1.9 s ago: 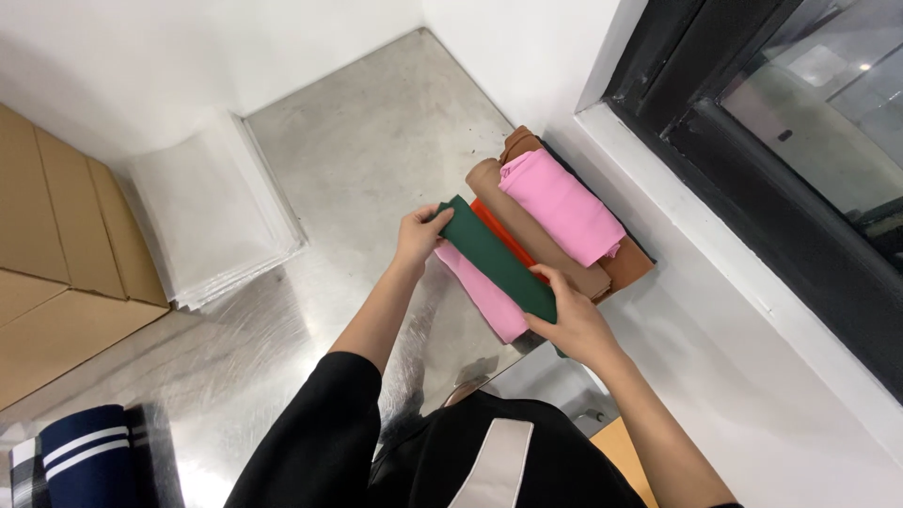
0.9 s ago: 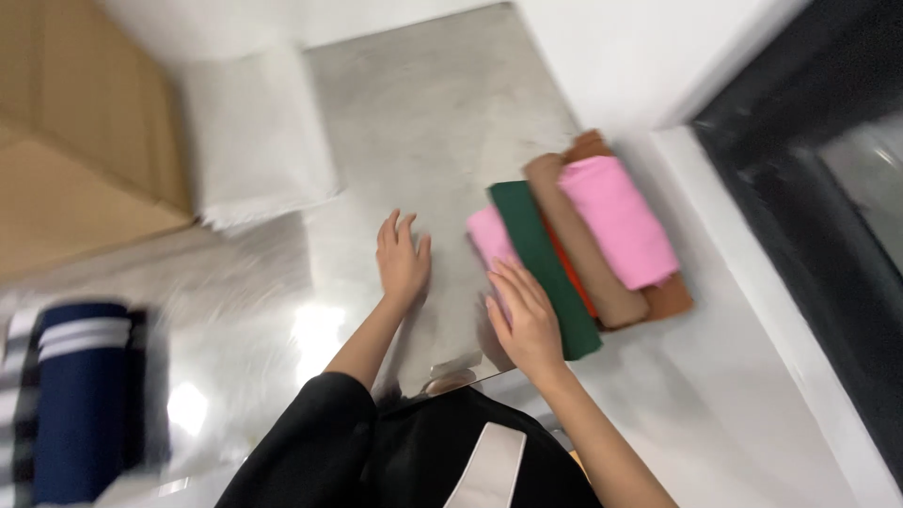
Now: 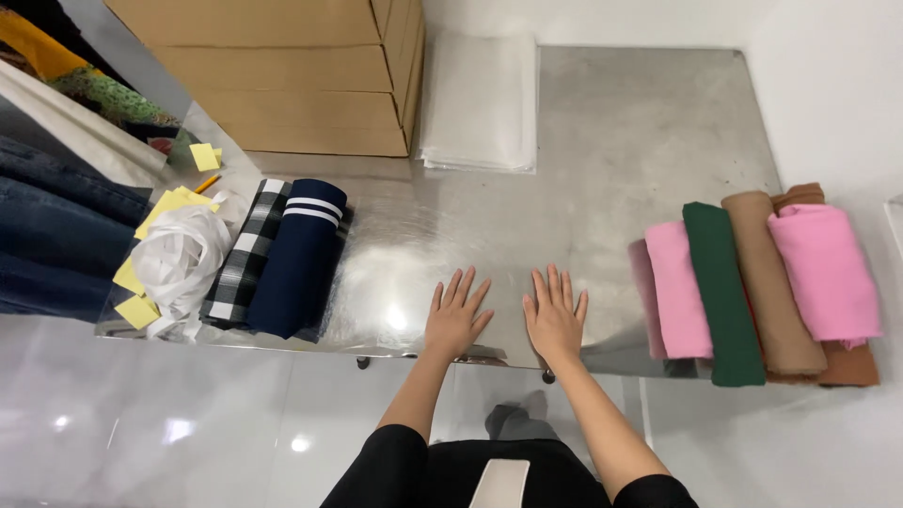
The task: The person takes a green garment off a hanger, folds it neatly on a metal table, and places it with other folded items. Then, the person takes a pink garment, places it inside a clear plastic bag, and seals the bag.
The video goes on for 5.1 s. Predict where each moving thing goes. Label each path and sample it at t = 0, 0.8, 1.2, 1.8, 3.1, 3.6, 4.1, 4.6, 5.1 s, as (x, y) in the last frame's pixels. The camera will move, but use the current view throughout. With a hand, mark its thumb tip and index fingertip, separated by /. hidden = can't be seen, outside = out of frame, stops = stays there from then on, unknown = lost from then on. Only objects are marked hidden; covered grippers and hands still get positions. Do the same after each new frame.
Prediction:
clear plastic bag: (480, 102) (480, 102) (480, 102) (480, 102) (480, 102) (480, 102) (492, 99) (502, 220) (505, 239)
left hand: (493, 311)/(489, 281) (440, 346)/(440, 314) (439, 348)/(440, 315) (439, 348)/(439, 316) (458, 261)/(445, 229) (466, 231)/(444, 210) (440, 217)/(441, 214) (461, 231)/(439, 208) (464, 254)/(457, 237)
right hand: (525, 297)/(533, 272) (514, 337)/(525, 310) (513, 338)/(525, 312) (477, 373)/(521, 315) (526, 196)/(531, 183) (509, 154)/(525, 139) (560, 142)/(553, 135) (593, 232)/(588, 225) (477, 289)/(479, 260)

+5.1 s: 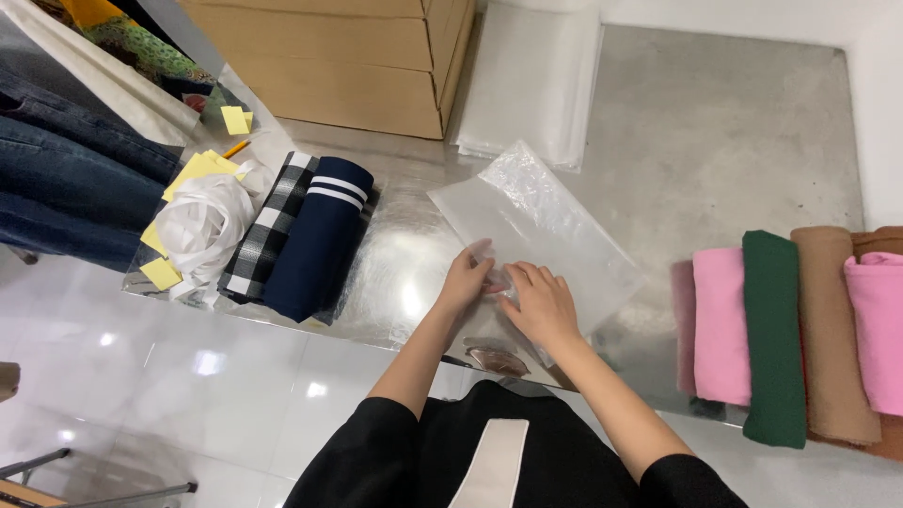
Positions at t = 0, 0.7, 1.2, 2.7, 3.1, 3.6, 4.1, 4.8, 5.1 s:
clear plastic bag: (536, 247) (550, 184) (539, 200) (550, 252) (539, 261) (545, 257) (556, 254) (556, 253) (562, 247)
left hand: (491, 260)/(486, 239) (494, 293)/(502, 302) (443, 303)/(448, 295) (442, 367)/(445, 366) (434, 378)/(435, 376) (426, 372)/(427, 372) (464, 378)/(472, 370) (463, 362)/(468, 361) (479, 355)/(477, 354)
right hand: (500, 300)/(506, 269) (620, 88)/(632, 43) (530, 321)/(535, 297) (455, 374)/(454, 370) (437, 375)/(438, 372) (555, 390)/(550, 394) (609, 403)/(603, 408) (641, 407)/(633, 410) (561, 397)/(553, 396)

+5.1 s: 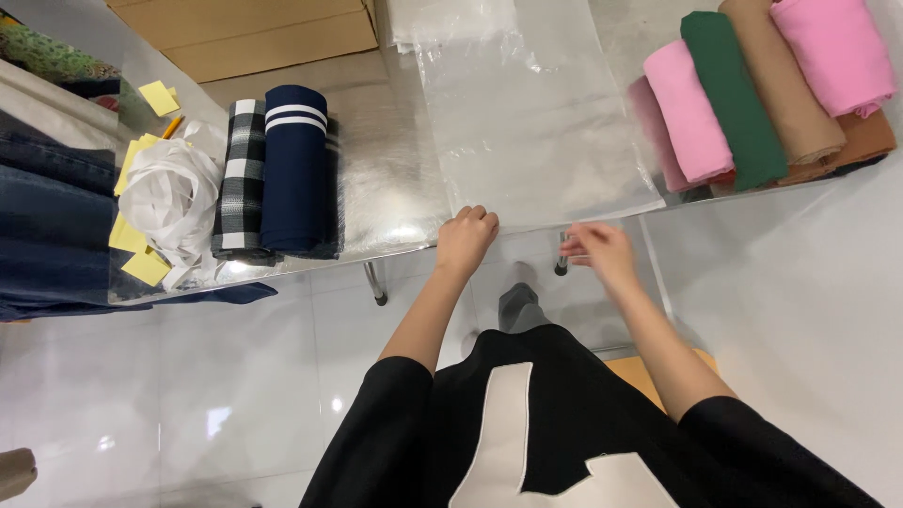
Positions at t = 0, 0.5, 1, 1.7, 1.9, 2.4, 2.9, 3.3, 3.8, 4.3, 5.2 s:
thick rolled pink garment: (831, 52) (831, 52) (831, 52) (831, 52) (831, 52) (831, 52) (831, 52) (831, 52) (831, 32) (720, 61) (543, 196)
clear plastic bag: (529, 96) (515, 112) (508, 121) (514, 43) (524, 43) (515, 41) (496, 74) (516, 64) (509, 74) (530, 72) (502, 95)
left hand: (489, 229)/(487, 228) (470, 199)/(469, 200) (456, 184)/(459, 184) (444, 122)/(449, 134) (443, 139)/(450, 139) (461, 157)/(472, 148) (476, 215)/(488, 174) (541, 193)/(561, 154) (527, 183)/(531, 160) (524, 156)/(522, 145) (501, 216)/(524, 176)
right hand: (576, 226)/(568, 231) (536, 216)/(549, 184) (494, 153)/(495, 100) (444, 33)/outside (454, 94)/(482, 36) (471, 91)/(490, 1) (640, 182)/(636, 178) (853, 36)/outside (806, 38)/outside (726, 38)/(723, 28) (540, 176)/(539, 173)

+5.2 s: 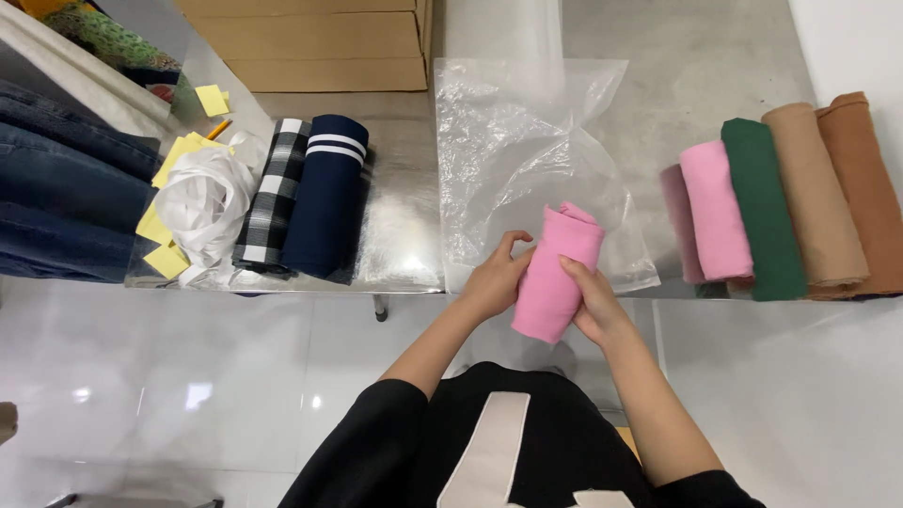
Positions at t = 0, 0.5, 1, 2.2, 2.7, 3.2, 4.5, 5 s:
thick rolled pink garment: (557, 274) (585, 329) (544, 233) (495, 159) (496, 134) (494, 126) (514, 128) (514, 128)
clear plastic bag: (536, 172) (543, 179) (535, 196) (527, 215) (517, 224) (518, 225) (492, 202) (500, 212)
left hand: (512, 287)/(542, 254) (524, 249)/(524, 245) (513, 300)/(514, 286) (432, 266)/(431, 277) (425, 270)/(422, 281) (423, 273)/(421, 285) (413, 253)/(398, 232) (477, 213)/(459, 185)
right hand: (558, 257)/(557, 250) (575, 310)/(583, 291) (545, 220)/(555, 229) (481, 173)/(485, 178) (519, 141)/(512, 159) (515, 152)/(533, 138) (598, 244)/(593, 223) (509, 182)/(511, 148)

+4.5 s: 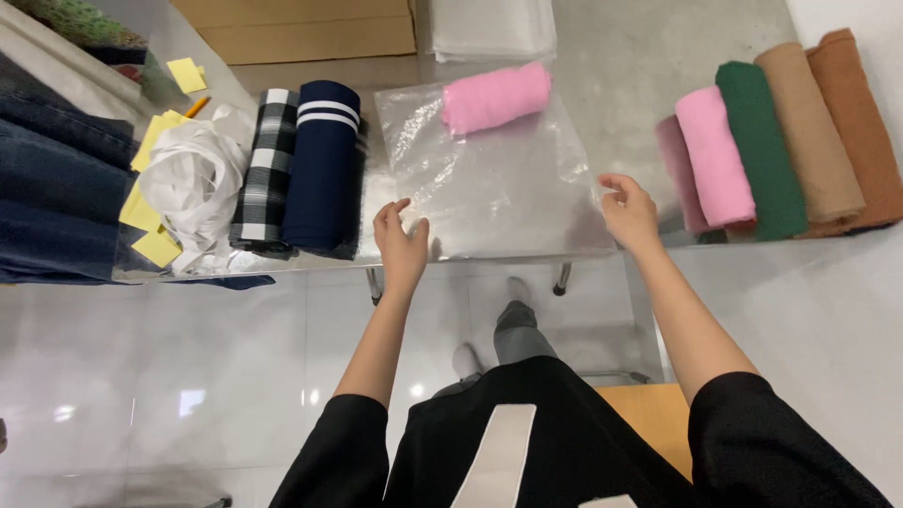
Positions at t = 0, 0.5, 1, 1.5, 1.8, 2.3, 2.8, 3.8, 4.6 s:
left hand: (424, 223)/(406, 202) (485, 177)/(464, 150) (493, 155)/(473, 122) (513, 136)/(498, 101) (491, 134)/(473, 111) (472, 127)/(458, 89) (444, 116)/(420, 98) (440, 261)/(379, 260) (426, 298)/(430, 302)
right hand: (610, 199)/(602, 178) (514, 143)/(514, 108) (495, 143)/(488, 112) (516, 129)/(506, 109) (497, 134)/(488, 113) (542, 142)/(543, 118) (540, 141)/(545, 120) (587, 233)/(613, 243) (612, 285)/(609, 288)

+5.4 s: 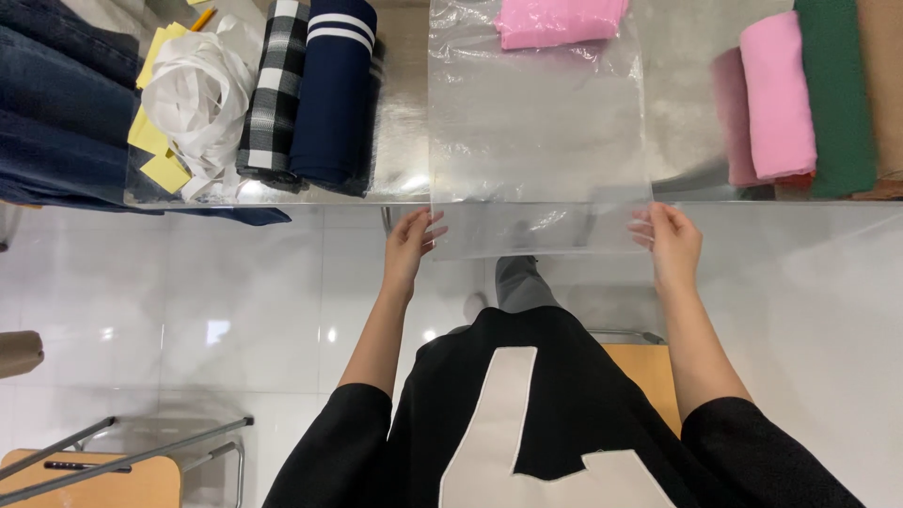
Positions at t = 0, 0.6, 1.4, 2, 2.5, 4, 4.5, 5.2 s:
thick rolled pink garment: (562, 18) (561, 28) (556, 42) stops
clear plastic bag: (540, 116) (539, 95) outside (555, 19) (539, 85) (536, 117) (530, 122) (532, 82)
left hand: (426, 215)/(430, 209) (436, 125)/(438, 128) outside (424, 33)/(429, 42) (431, 143)/(428, 150) (432, 88)/(413, 90) (434, 70)/(430, 86) (448, 121)/(418, 101)
right hand: (652, 207)/(647, 207) (648, 108)/(637, 118) outside (690, 20)/(685, 31) (642, 147)/(640, 152) (664, 71)/(658, 88) (622, 59)/(619, 66) (635, 102)/(643, 94)

